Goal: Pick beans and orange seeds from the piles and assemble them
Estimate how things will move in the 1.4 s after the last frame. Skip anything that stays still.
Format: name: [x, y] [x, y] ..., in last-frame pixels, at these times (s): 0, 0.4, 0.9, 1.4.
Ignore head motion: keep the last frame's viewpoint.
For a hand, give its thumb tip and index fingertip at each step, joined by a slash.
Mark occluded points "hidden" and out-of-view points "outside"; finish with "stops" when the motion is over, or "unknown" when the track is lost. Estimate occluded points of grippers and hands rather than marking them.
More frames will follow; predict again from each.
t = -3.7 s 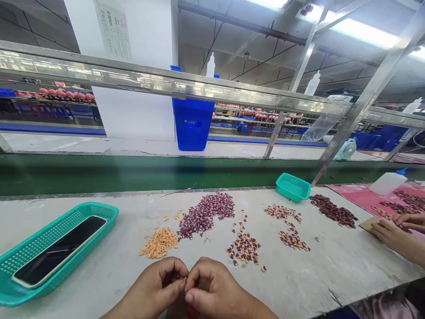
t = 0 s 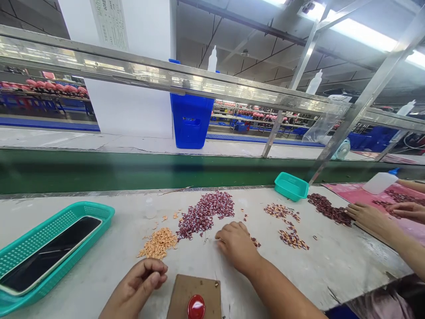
left hand: [162, 270]/[161, 273] [149, 257]/[149, 262] [157, 258]/[163, 271] [163, 255]/[165, 267]
right hand: [220, 242]/[217, 242] [203, 233]/[202, 238] [208, 252]/[199, 253] [205, 260]/[201, 258]

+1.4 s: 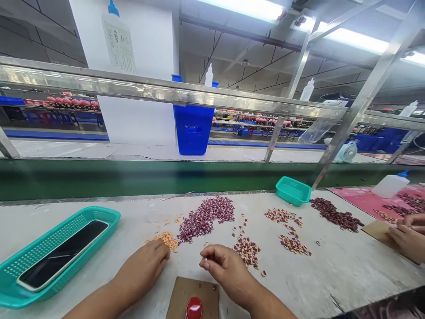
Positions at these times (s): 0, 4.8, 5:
left hand: [164, 257]/[166, 269] [146, 260]/[147, 272] [157, 255]/[157, 263]
right hand: [203, 262]/[199, 260] [204, 232]/[203, 224] [204, 232]/[203, 223]

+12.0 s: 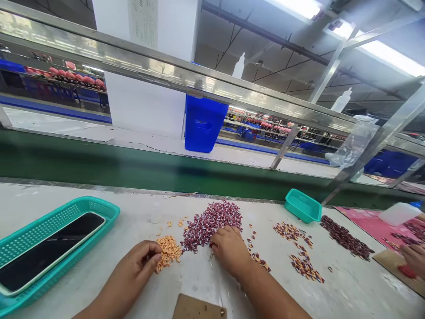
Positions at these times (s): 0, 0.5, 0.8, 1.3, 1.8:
left hand: [161, 256]/[162, 262] [172, 277]/[184, 266] [167, 270]/[176, 276] [162, 285]/[171, 293] [166, 273]/[170, 283]
right hand: [214, 245]/[211, 248] [217, 248]/[212, 252] [215, 249]/[212, 255] [214, 258]/[211, 262] [214, 258]/[209, 262]

